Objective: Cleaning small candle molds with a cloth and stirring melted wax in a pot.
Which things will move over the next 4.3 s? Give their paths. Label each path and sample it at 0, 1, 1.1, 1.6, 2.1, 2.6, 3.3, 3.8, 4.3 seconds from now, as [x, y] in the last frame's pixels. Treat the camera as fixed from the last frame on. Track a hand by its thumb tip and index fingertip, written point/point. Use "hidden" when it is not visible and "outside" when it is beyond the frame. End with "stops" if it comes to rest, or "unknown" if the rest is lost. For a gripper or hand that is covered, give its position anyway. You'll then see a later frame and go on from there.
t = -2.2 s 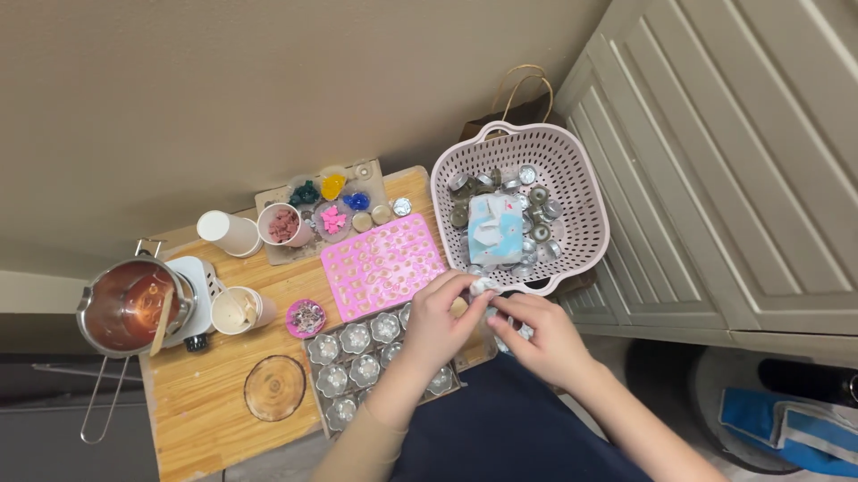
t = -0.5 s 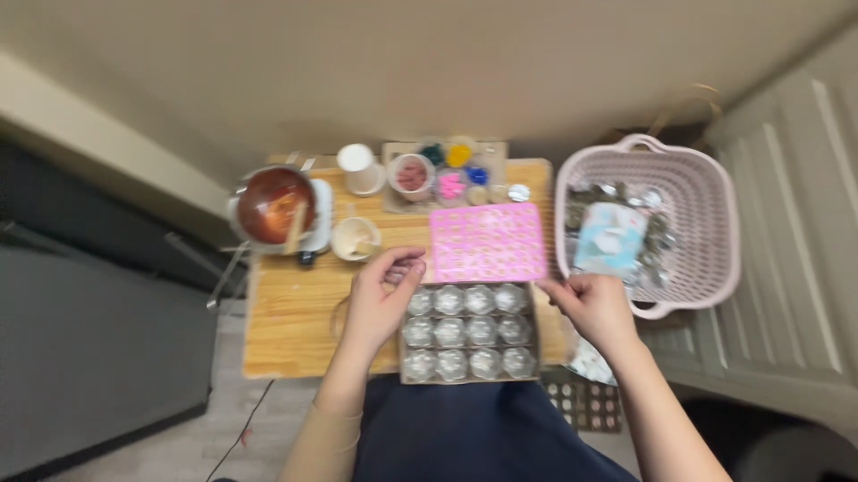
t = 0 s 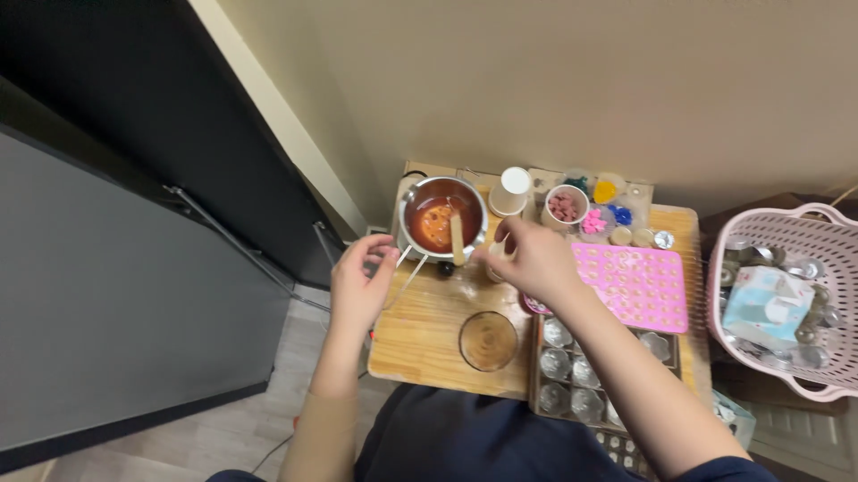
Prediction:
steel melting pot with wire handle: [442, 217] [423, 210] [422, 209] [421, 209] [412, 213] stops
flat wooden stirring stick: [457, 238] [417, 201] [416, 204] [430, 206] [409, 201] [402, 216] [381, 223] [422, 211] [406, 199]
left hand: [395, 253]/[389, 237] [413, 267]/[420, 271] [419, 270]/[424, 275] [393, 250]/[402, 274] [376, 235]/[369, 258] [377, 236]/[370, 258] [377, 231]/[365, 253] [371, 225]/[360, 240] [370, 220]/[354, 236]
right hand: [478, 255]/[504, 240] [443, 208]/[442, 196] [440, 211]/[438, 202] [460, 212]/[465, 210] [435, 201]/[441, 202] [396, 180]/[408, 183] [408, 225]/[406, 222] [451, 219]/[458, 217] [434, 217]/[436, 212]

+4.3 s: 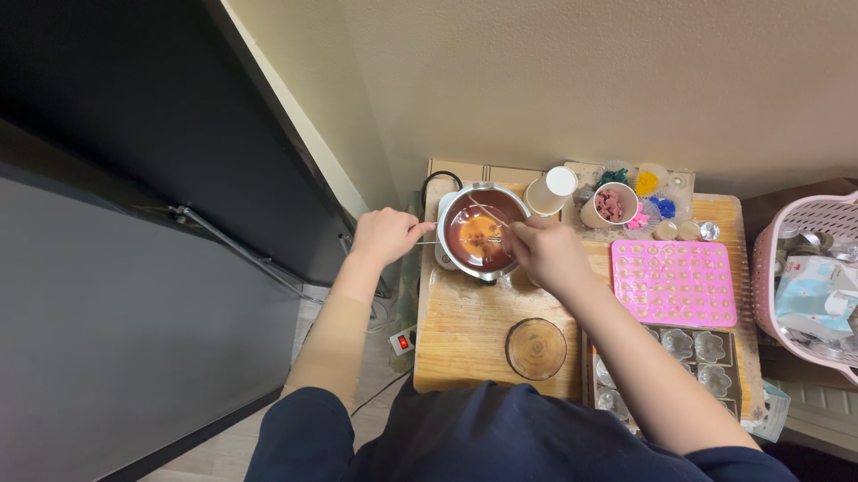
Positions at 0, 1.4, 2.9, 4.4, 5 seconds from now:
flat wooden stirring stick: [496, 218] [492, 215] [484, 243] [473, 243] [493, 236]
left hand: [433, 225]/[410, 238] [430, 227]/[407, 239] [425, 224]/[410, 238] [415, 207]/[401, 215] [412, 223]/[397, 233]
right hand: [508, 237]/[511, 232] [514, 232]/[518, 231] [491, 249]/[492, 240] [493, 251]/[494, 246] [510, 242]/[516, 240]

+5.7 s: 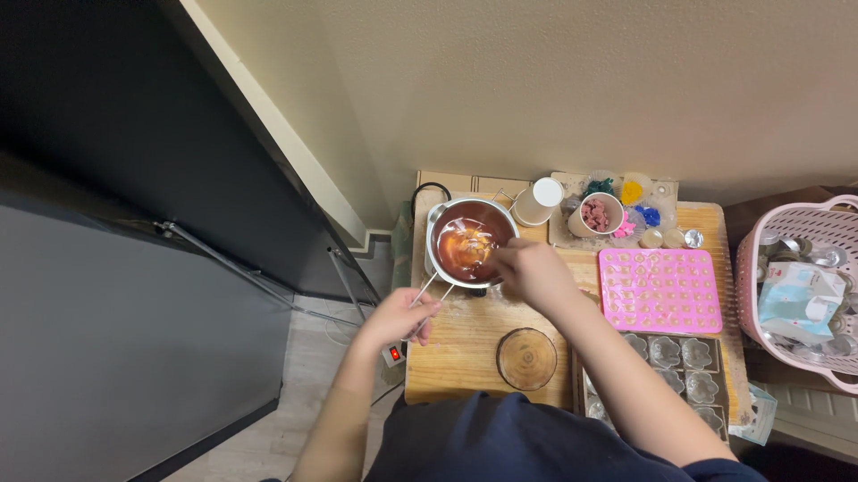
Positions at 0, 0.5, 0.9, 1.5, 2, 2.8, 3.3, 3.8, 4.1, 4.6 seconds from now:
left hand: [439, 304]/[433, 315] [453, 306]/[452, 319] [456, 308]/[452, 321] [458, 308]/[453, 321] [459, 307]/[454, 319] [458, 308]/[461, 316] [459, 306]/[456, 318] stops
right hand: [492, 265]/[493, 260] [500, 264]/[497, 264] [516, 255]/[518, 255] [505, 253]/[509, 255] [500, 247]/[504, 247] [515, 257]/[526, 258] [524, 253]/[533, 255] [523, 256]/[531, 257] [495, 266]/[495, 264] [496, 265]/[494, 263]

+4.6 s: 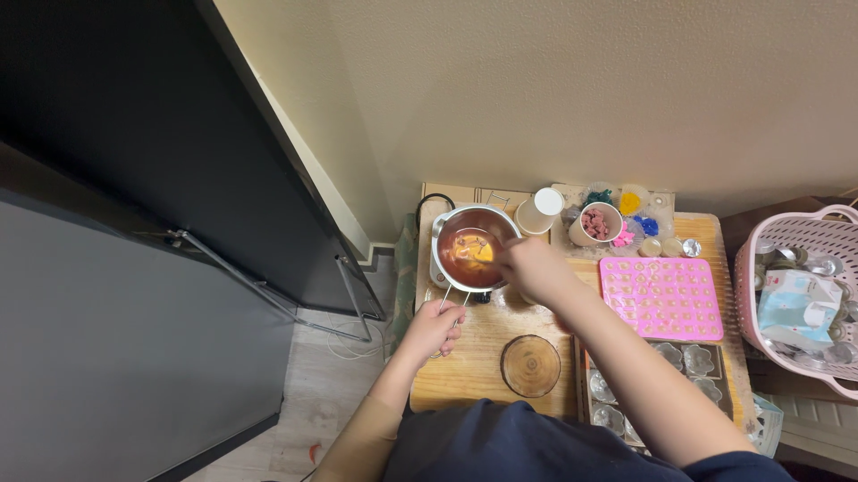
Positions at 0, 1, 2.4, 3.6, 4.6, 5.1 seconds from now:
steel melting pot with wire handle: [476, 248] [471, 250] [483, 255] [488, 252] [513, 259] [532, 272]
flat wooden stirring stick: [489, 256] [510, 244] [499, 293] [496, 296] [537, 296] [607, 309]
left hand: [464, 309]/[457, 322] [459, 313]/[451, 329] [466, 328]/[462, 344] [471, 327]/[468, 342] [500, 338]/[497, 354] [530, 352]/[529, 370]
right hand: [499, 270]/[497, 268] [538, 256]/[540, 247] [539, 310]/[535, 301] [536, 316]/[525, 310] [585, 319]/[571, 318] [659, 332]/[643, 328]

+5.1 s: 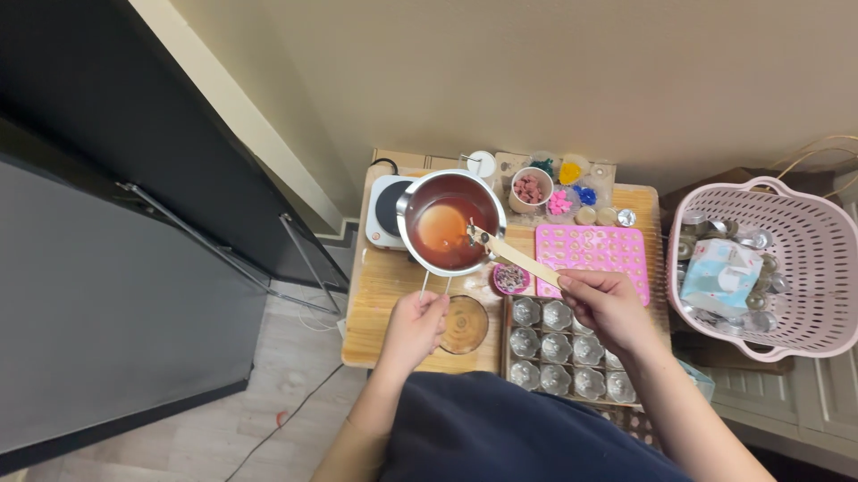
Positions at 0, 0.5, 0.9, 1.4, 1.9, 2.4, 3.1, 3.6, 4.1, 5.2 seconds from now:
steel melting pot with wire handle: [450, 222] [408, 224] [402, 227] [401, 227] [407, 230] [444, 239] [460, 247] stops
flat wooden stirring stick: [523, 261] [557, 282] [550, 279] [540, 284] [560, 273] [516, 258] [486, 285] [475, 298] [473, 303] [476, 283]
left hand: [445, 298]/[443, 314] [419, 299]/[419, 316] [417, 302]/[418, 320] [418, 302]/[418, 321] [420, 308]/[421, 326] [448, 321]/[448, 335] [460, 331]/[460, 345] stops
right hand: [567, 282]/[555, 280] [598, 304]/[588, 302] [588, 300]/[578, 300] [579, 301]/[572, 303] [596, 295]/[596, 287] [558, 274]/[558, 265] [530, 295]/[526, 287] [521, 313]/[514, 302] [516, 325]/[508, 314] [527, 305]/[513, 301]

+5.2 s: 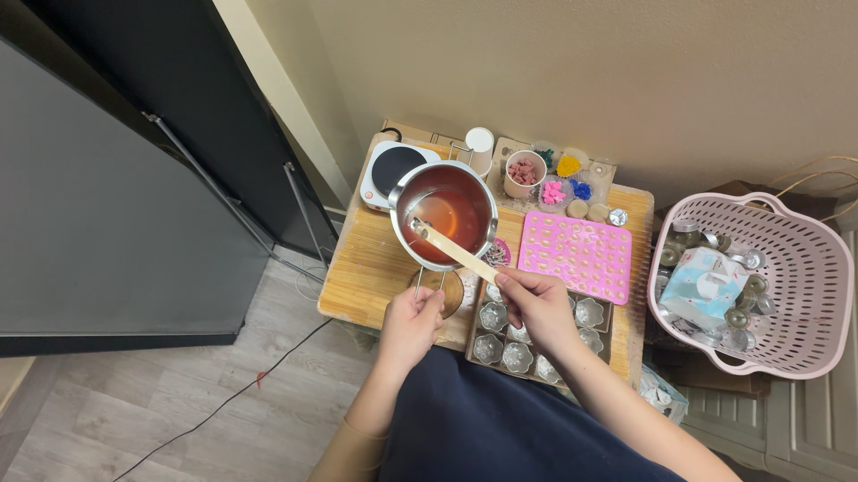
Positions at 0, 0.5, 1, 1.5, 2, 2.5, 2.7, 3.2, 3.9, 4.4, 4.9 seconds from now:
steel melting pot with wire handle: [444, 216] [437, 214] [398, 204] [394, 204] [419, 206] [441, 212] stops
flat wooden stirring stick: [459, 252] [484, 244] [535, 262] [520, 267] [523, 234] [476, 241] [473, 247] [458, 258] stops
left hand: [441, 293]/[439, 309] [436, 289]/[433, 307] [404, 279]/[405, 295] [400, 279]/[400, 296] [418, 285]/[418, 301] [434, 291]/[433, 306] stops
right hand: [503, 278]/[491, 275] [528, 273]/[516, 272] [571, 291]/[561, 289] [549, 291]/[549, 285] [568, 260]/[569, 253] [506, 256]/[504, 245] [507, 260]/[501, 251] [503, 273]/[498, 263] [499, 280]/[488, 275] stops

